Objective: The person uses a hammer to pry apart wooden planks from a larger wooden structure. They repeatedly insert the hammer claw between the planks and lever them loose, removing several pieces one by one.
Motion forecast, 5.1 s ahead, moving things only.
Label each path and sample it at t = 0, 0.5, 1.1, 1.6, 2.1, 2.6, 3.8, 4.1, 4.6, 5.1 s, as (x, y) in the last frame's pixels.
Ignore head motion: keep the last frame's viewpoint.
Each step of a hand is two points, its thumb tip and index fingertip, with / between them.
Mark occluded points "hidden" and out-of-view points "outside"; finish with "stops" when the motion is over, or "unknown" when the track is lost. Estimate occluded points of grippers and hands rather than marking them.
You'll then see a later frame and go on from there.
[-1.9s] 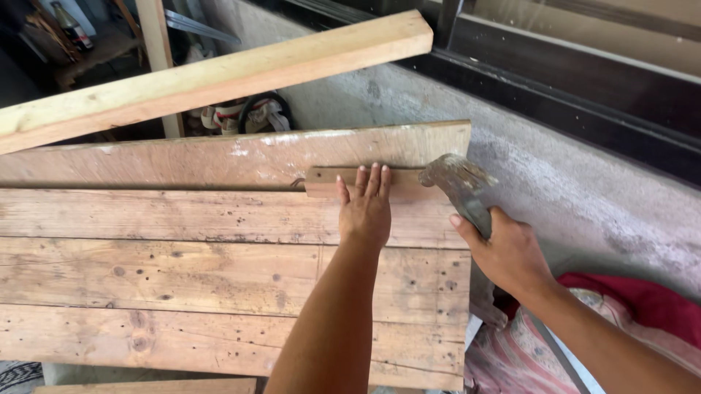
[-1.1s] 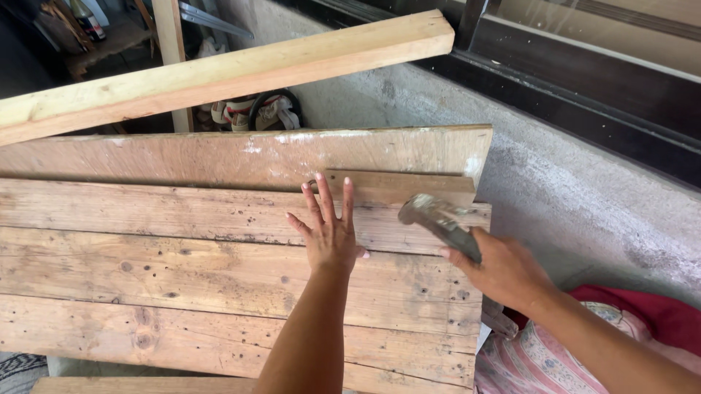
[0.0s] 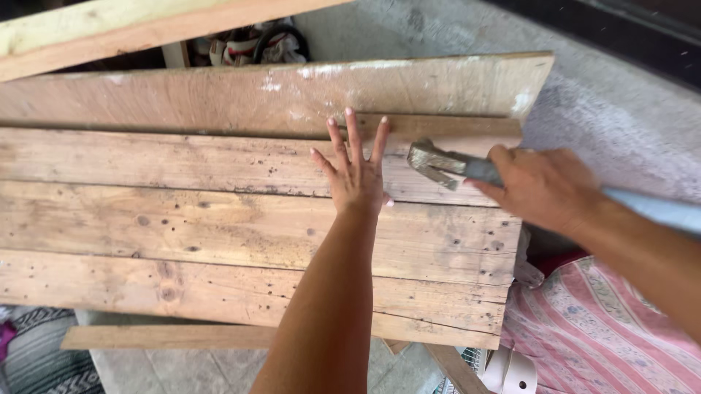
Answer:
claw hammer with gray handle: (478, 170) (470, 165) (466, 154) (456, 128) (452, 124) (449, 123) (437, 140) (442, 140) (436, 152) (434, 120)
short wooden block with bent nails: (438, 131) (438, 131) (438, 131) (417, 144) (418, 141) (417, 143) (416, 174) (418, 178) (434, 187) (436, 183)
left hand: (389, 206)/(381, 119) (382, 207)/(366, 120) (356, 200)/(350, 131) (379, 145)/(349, 184) (377, 137)/(372, 176) (374, 143)/(354, 166) (379, 159)/(370, 173) (376, 164)/(372, 181) (372, 157)/(379, 177) (381, 160)/(376, 185)
right hand: (472, 185)/(506, 180) (467, 182)/(496, 160) (464, 175)/(487, 152) (444, 146)/(473, 153) (440, 145)/(468, 157) (435, 141)/(465, 157) (429, 162)/(459, 160) (435, 166)/(460, 169) (429, 175)/(460, 172) (427, 146)/(456, 146)

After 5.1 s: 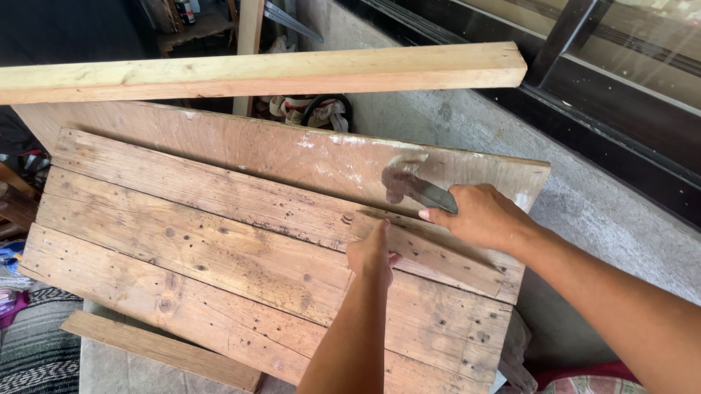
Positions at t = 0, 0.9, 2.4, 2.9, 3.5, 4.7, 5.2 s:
claw hammer with gray handle: (435, 196) (430, 204) (408, 218) (397, 219) (394, 231) (408, 230) (425, 245)
short wooden block with bent nails: (432, 252) (421, 246) (398, 268) (399, 271) (399, 270) (396, 273) (386, 265)
left hand: (386, 220)/(379, 242) (392, 212)/(385, 236) (360, 247)/(361, 247) (358, 246)/(354, 254) (356, 246)/(356, 253) (347, 234)/(358, 249) (353, 237)/(352, 258)
right hand: (424, 217)/(452, 222) (418, 223)/(443, 235) (391, 234)/(418, 253) (387, 239)/(400, 244) (383, 248)/(410, 253) (396, 247)/(421, 257) (417, 266)/(447, 266)

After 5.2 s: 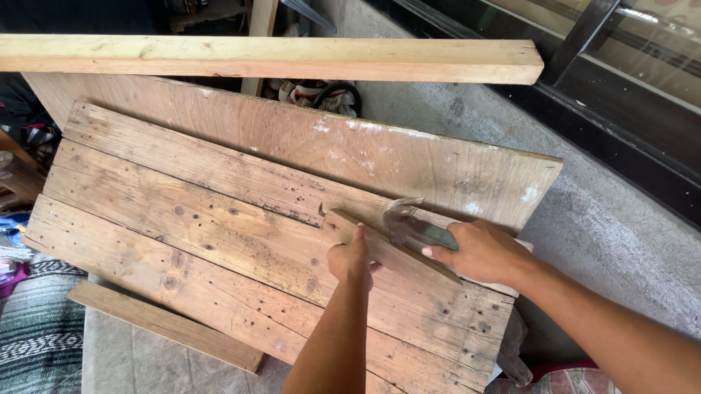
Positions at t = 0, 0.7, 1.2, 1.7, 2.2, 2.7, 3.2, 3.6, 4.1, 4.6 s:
claw hammer with gray handle: (433, 234) (419, 233) (403, 244) (377, 239) (345, 249) (283, 275) (243, 301) (222, 318) (210, 322) (218, 317)
short wooden block with bent nails: (393, 252) (373, 248) (370, 263) (349, 263) (300, 278) (228, 316) (187, 345) (170, 366) (152, 378) (172, 373)
left hand: (362, 224)/(359, 245) (337, 233)/(343, 236) (349, 236)/(342, 248) (327, 241)/(332, 251) (292, 253)/(298, 257) (237, 277)/(246, 285) (208, 307)/(214, 317) (192, 326)/(189, 340) (177, 338)/(175, 355) (191, 342)/(180, 365)
right hand: (425, 253)/(453, 256) (410, 253)/(433, 262) (397, 261)/(421, 271) (365, 254)/(386, 269) (331, 266)/(356, 271) (270, 294)/(301, 297) (230, 322)/(264, 328) (208, 338)/(245, 342) (199, 342)/(238, 347) (207, 335)/(237, 339)

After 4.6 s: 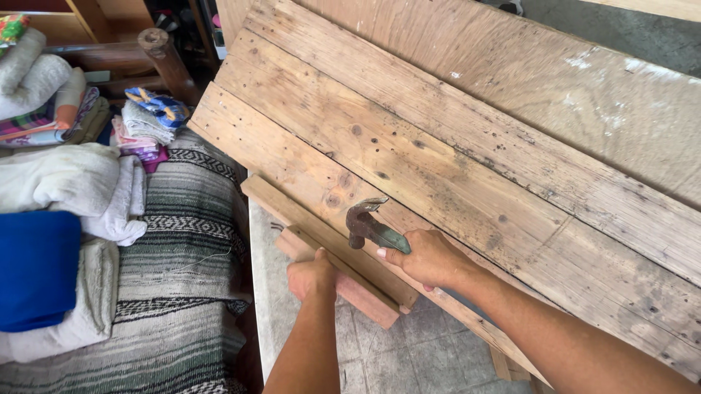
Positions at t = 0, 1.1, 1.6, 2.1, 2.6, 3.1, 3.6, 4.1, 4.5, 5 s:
claw hammer with gray handle: (390, 239) (498, 181) (555, 168) (559, 157) (556, 156) (558, 152) (578, 135) (594, 129) (626, 140) (677, 144)
short wooden block with bent nails: (340, 278) (359, 272) stops
panel of joined wooden planks: (438, 188) (438, 188) (438, 188) (445, 180) (443, 174) (443, 177) (460, 170) (459, 154) (464, 154) (456, 173)
left hand: (325, 251)/(308, 268) (424, 188)/(359, 179) (500, 187)/(447, 138) (466, 181)/(500, 119) (478, 200)/(488, 109) (477, 203)/(480, 112) (486, 193)/(493, 92) (484, 191)/(490, 80) (489, 195)/(505, 85) (487, 196)/(520, 106)
right hand: (380, 253)/(404, 266) (488, 200)/(507, 207) (556, 195)/(561, 172) (561, 179)/(559, 166) (557, 176)/(550, 167) (559, 178)/(551, 173) (583, 159)/(572, 150) (594, 157)/(588, 138) (626, 174)/(633, 173) (662, 186)/(663, 190)

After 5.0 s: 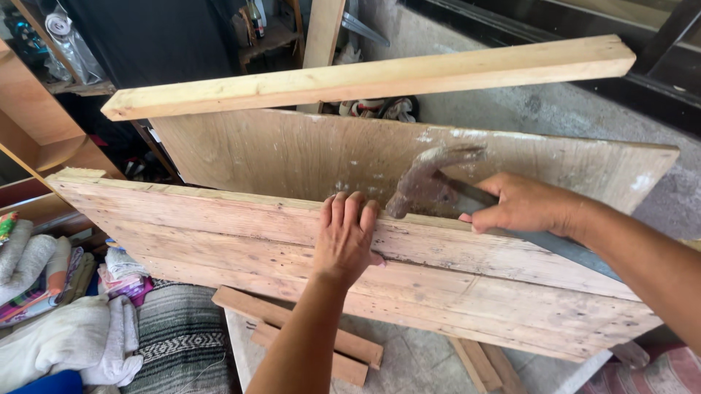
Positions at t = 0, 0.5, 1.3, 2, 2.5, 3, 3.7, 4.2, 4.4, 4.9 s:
claw hammer with gray handle: (466, 197) (451, 191) (426, 199) (432, 187) (438, 181) (406, 192) (311, 186) (288, 188) (289, 177) (294, 195)
panel of joined wooden planks: (342, 260) (337, 262) (337, 265) (335, 261) (338, 258) (326, 269) (284, 277) stops
left hand: (381, 262)/(371, 199) (380, 270)/(370, 214) (376, 272)/(369, 215) (375, 266)/(365, 193) (377, 263)/(363, 185) (372, 257)/(338, 184) (270, 200)/(209, 209) (282, 212)/(207, 215) (276, 217)/(206, 215) (273, 220)/(201, 214)
right hand: (467, 228)/(475, 227) (451, 213)/(459, 201) (429, 204)/(430, 212) (431, 195)/(432, 202) (439, 191)/(443, 197) (405, 202)/(400, 192) (308, 198)/(305, 194) (292, 197)/(294, 199) (291, 192)/(293, 193) (296, 202)/(303, 210)

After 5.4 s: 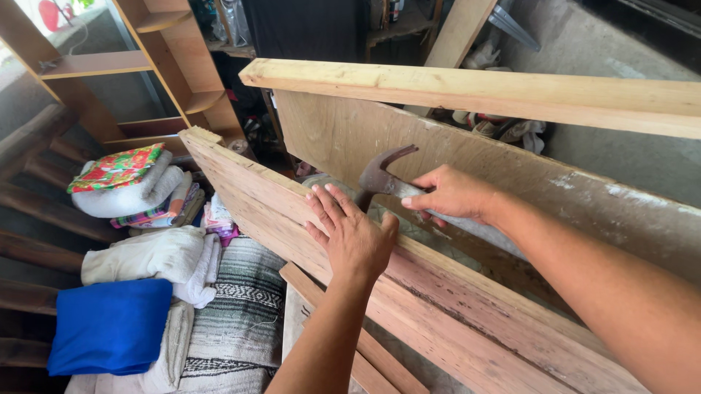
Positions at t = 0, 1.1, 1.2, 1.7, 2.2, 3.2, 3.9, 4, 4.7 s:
claw hammer with gray handle: (410, 192) (346, 159) (342, 168) (342, 167) (340, 162) (346, 177) (373, 181) (373, 180) (327, 142)
panel of joined wooden planks: (370, 274) (315, 256) (314, 255) (315, 254) (316, 254) (322, 254) (340, 242) (341, 240) (331, 223)
left hand: (390, 215)/(327, 187) (331, 175)/(258, 162) (340, 183)/(260, 160) (345, 198)/(262, 150) (343, 198)/(265, 150) (300, 186)/(238, 181) (304, 179)/(259, 177) (304, 178)/(262, 174) (293, 136)/(257, 150)
right hand: (404, 206)/(404, 210) (341, 170)/(344, 179) (345, 177)/(343, 184) (341, 174)/(340, 179) (337, 172)/(340, 177) (341, 186)/(347, 193) (367, 187)/(370, 195) (370, 186)/(372, 193) (326, 145)/(329, 153)

